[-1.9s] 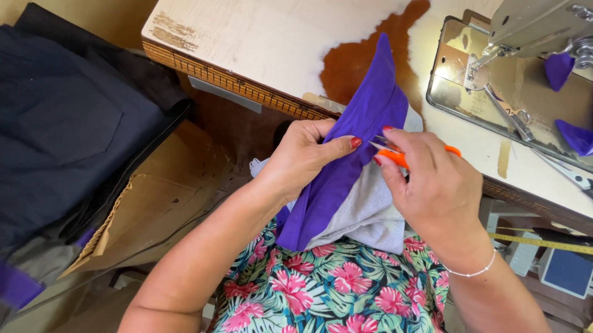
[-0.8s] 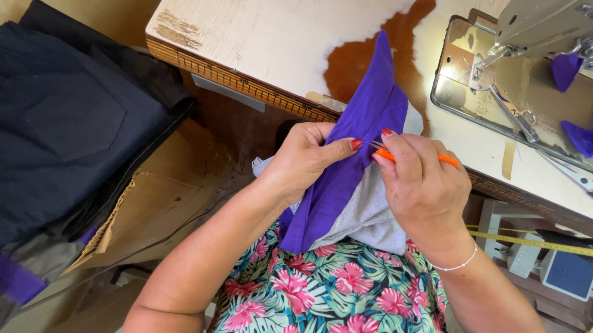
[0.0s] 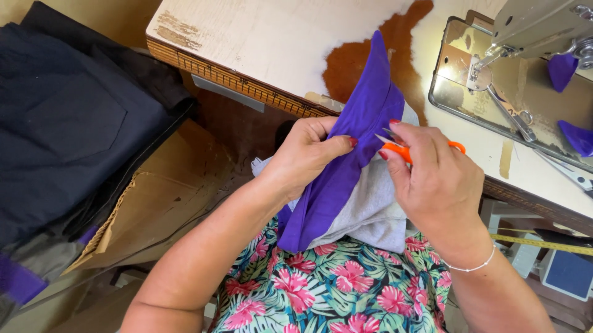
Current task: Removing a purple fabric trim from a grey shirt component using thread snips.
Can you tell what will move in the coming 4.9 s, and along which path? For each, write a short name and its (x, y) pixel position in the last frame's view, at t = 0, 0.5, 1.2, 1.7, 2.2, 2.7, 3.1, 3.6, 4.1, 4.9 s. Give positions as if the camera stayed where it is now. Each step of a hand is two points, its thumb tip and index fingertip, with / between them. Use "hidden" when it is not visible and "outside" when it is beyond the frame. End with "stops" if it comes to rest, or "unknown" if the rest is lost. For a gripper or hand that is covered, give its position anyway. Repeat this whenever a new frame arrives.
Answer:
left hand: (358, 140)/(366, 140) (362, 137)/(364, 143) (360, 140)/(363, 145) (360, 138)/(357, 149) (361, 138)/(359, 148) (359, 139)/(357, 149) (360, 142)/(356, 155) (349, 158)/(371, 144) (354, 151)/(369, 145) (367, 138)/(371, 145)
right hand: (388, 149)/(398, 126) (384, 149)/(393, 130) (373, 152)/(387, 133) (392, 141)/(405, 121) (385, 148)/(397, 127) (378, 148)/(391, 131) (373, 151)/(384, 134) (386, 149)/(399, 125) (389, 152)/(394, 135) (381, 152)/(392, 131)

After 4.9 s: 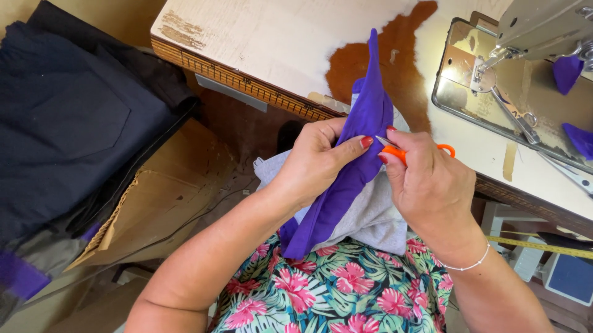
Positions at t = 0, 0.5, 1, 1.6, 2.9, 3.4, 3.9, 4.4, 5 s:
orange thread snips: (407, 154) (429, 149) (416, 154) (414, 157) (418, 158) (416, 158) (424, 154) (420, 160) (419, 163)
left hand: (372, 139)/(375, 146) (364, 136)/(362, 150) (367, 136)/(364, 151) (369, 137)/(358, 154) (369, 135)/(370, 144) (371, 137)/(373, 140) (368, 142)/(374, 146) (378, 146)/(380, 146) (375, 144)/(370, 154)
right hand: (385, 153)/(397, 132) (409, 149)/(431, 119) (397, 149)/(413, 131) (389, 148)/(408, 135) (395, 153)/(418, 135) (396, 153)/(416, 136) (400, 152)/(421, 130) (397, 155)/(419, 136) (398, 157)/(418, 141)

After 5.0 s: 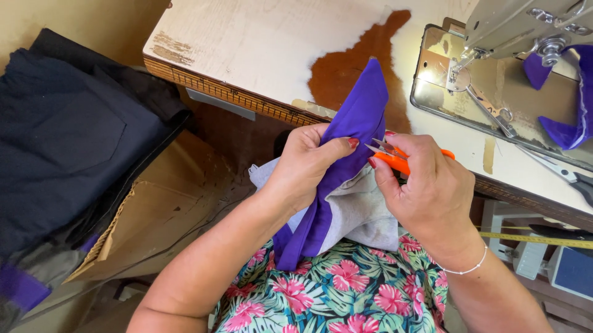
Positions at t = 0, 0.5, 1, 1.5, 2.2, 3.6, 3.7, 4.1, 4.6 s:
right hand: (380, 155)/(397, 139) (380, 154)/(396, 137) (386, 157)/(399, 138) (378, 156)/(398, 138) (380, 155)/(399, 138) (369, 161)/(387, 142) (370, 162)/(384, 142) (382, 155)/(404, 134) (377, 156)/(396, 138)

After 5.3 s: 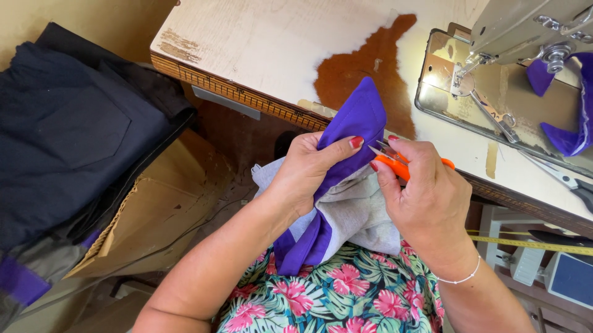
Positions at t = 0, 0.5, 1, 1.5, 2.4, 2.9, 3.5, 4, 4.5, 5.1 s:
left hand: (367, 140)/(362, 147) (368, 142)/(363, 148) (367, 142)/(362, 147) (370, 144)/(362, 156) (376, 152)/(371, 155) (367, 144)/(364, 143) (360, 139)/(351, 147) (363, 140)/(359, 144) (362, 145)/(358, 153) (369, 149)/(363, 152)

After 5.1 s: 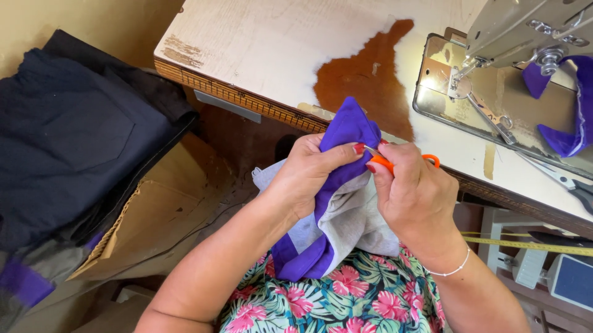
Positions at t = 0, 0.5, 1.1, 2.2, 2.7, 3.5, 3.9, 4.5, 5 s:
orange thread snips: (394, 164) (405, 159) (404, 158) (405, 159) (406, 161) (402, 162) (411, 163) (405, 163) (403, 163)
left hand: (364, 148)/(358, 151) (360, 130)/(356, 144) (359, 132)/(354, 145) (359, 132)/(354, 147) (362, 138)/(357, 152) (372, 147)/(358, 155) (356, 142)/(351, 148) (361, 140)/(356, 145) (362, 142)/(357, 148)
right hand: (374, 164)/(387, 144) (381, 154)/(403, 136) (380, 154)/(402, 134) (381, 155)/(402, 135) (381, 158)/(404, 136) (377, 158)/(396, 139) (385, 157)/(409, 139) (378, 159)/(401, 141) (381, 160)/(401, 140)

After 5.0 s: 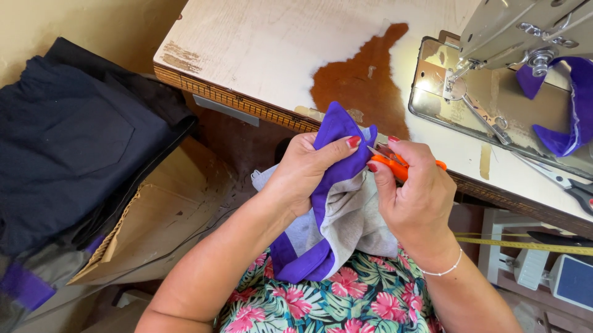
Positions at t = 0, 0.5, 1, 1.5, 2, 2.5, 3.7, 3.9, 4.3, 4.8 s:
grey shirt piece with purple trim: (333, 193) (334, 195) (342, 201) (353, 159) (371, 202) (434, 190) (371, 192) stops
orange thread snips: (398, 165) (403, 166) (412, 173) (333, 253) (427, 195) outside (402, 217) stops
left hand: (358, 144)/(353, 150) (361, 147)/(357, 153) (372, 153)/(367, 162) (338, 52)/outside (388, 130)/(437, 106) (385, 177)/(376, 160) (361, 203)/(361, 190) stops
right hand: (377, 161)/(396, 142) (376, 166)/(396, 144) (389, 175)/(403, 153) (305, 261)/(315, 212) (382, 183)/(453, 141) (540, 131)/(565, 126) (388, 216)/(392, 190) (389, 215)/(392, 191) (387, 216)/(389, 190) (387, 216)/(394, 191)

